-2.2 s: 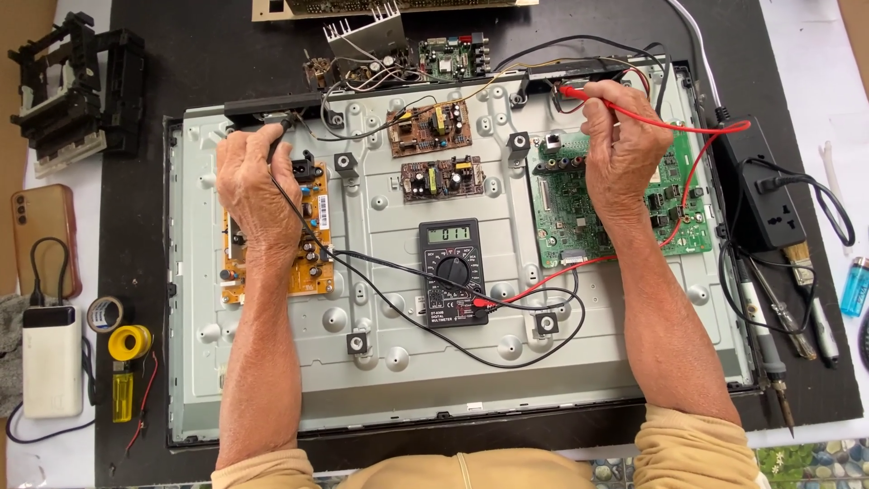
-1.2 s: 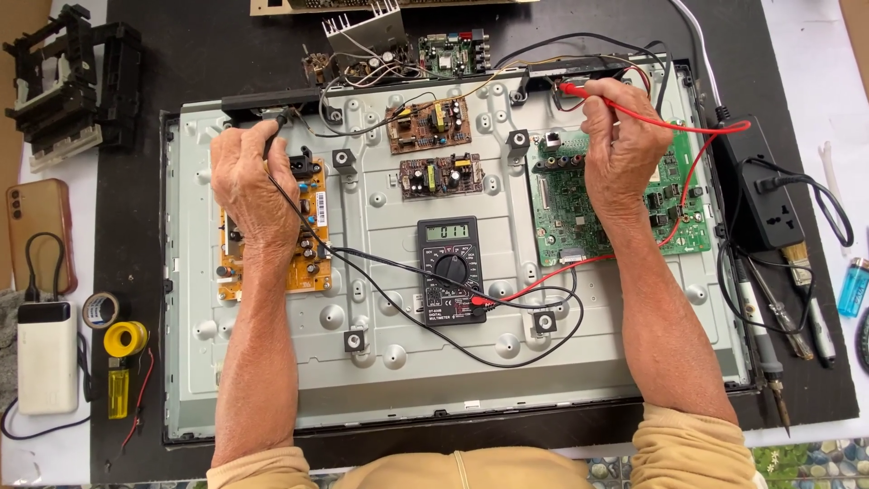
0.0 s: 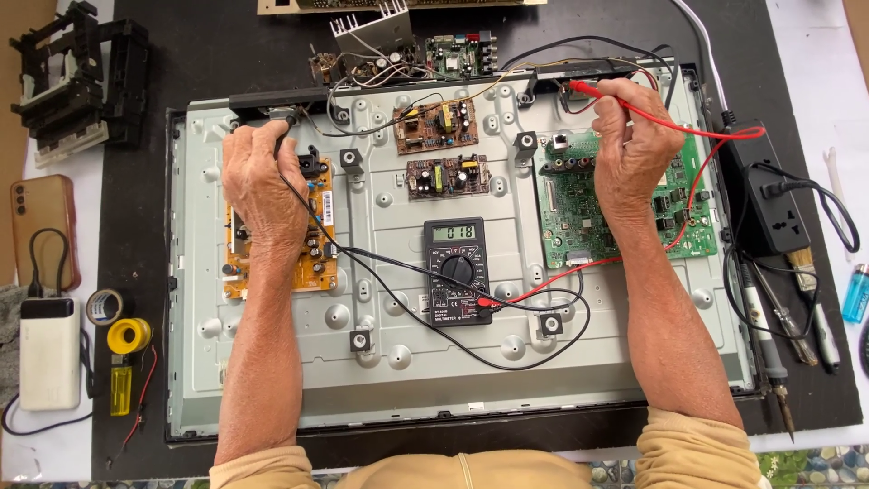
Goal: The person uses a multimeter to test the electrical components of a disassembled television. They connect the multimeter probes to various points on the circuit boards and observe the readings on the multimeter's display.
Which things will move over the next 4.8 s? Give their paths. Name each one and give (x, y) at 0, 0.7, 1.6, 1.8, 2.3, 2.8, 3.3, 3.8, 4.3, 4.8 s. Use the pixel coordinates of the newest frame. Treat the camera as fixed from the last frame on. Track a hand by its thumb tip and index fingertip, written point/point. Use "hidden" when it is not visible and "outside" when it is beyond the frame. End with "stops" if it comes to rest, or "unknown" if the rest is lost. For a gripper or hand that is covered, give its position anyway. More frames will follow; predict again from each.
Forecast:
right hand: (611, 95)/(599, 87) (606, 95)/(591, 92) (606, 96)/(595, 88) (616, 94)/(602, 90) (604, 96)/(589, 92) (624, 106)/(605, 100) (623, 92)/(604, 88) (593, 101)/(583, 95) (600, 98)/(588, 90) (604, 95)/(593, 88)

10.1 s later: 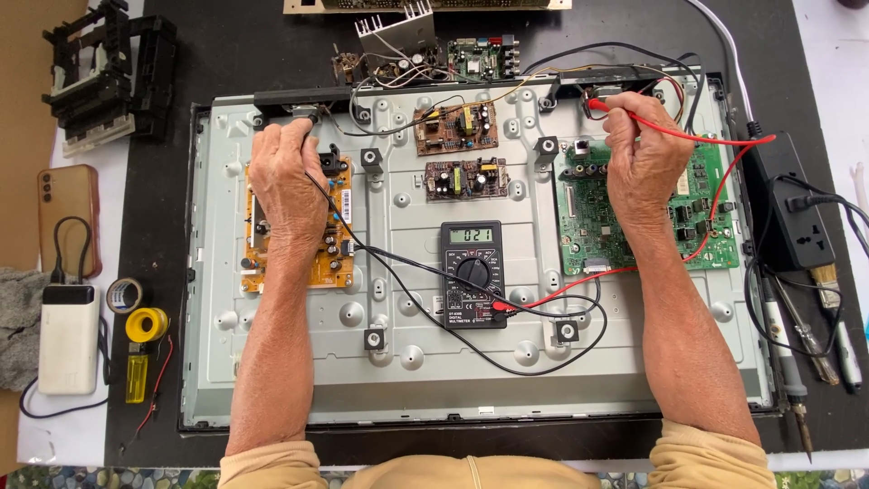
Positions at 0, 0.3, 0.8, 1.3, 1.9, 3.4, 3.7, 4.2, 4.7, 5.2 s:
right hand: (622, 109)/(605, 103) (608, 101)/(603, 101) (636, 108)/(618, 107) (617, 108)/(607, 100) (638, 100)/(623, 95) (634, 105)/(621, 98) (633, 104)/(620, 98) (638, 101)/(625, 96) (640, 102)/(627, 95) (621, 105)/(610, 102)

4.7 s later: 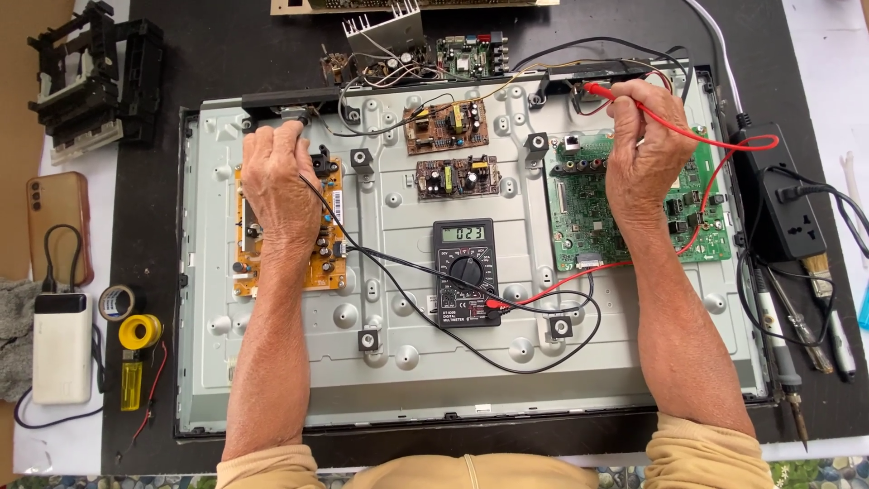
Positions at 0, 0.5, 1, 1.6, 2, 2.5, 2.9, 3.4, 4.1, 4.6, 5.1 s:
right hand: (626, 96)/(613, 90) (607, 100)/(596, 98) (604, 102)/(595, 97) (621, 95)/(609, 91) (623, 97)/(610, 91) (618, 99)/(608, 91) (621, 97)/(608, 90) (619, 97)/(608, 93) (614, 100)/(599, 94) stops

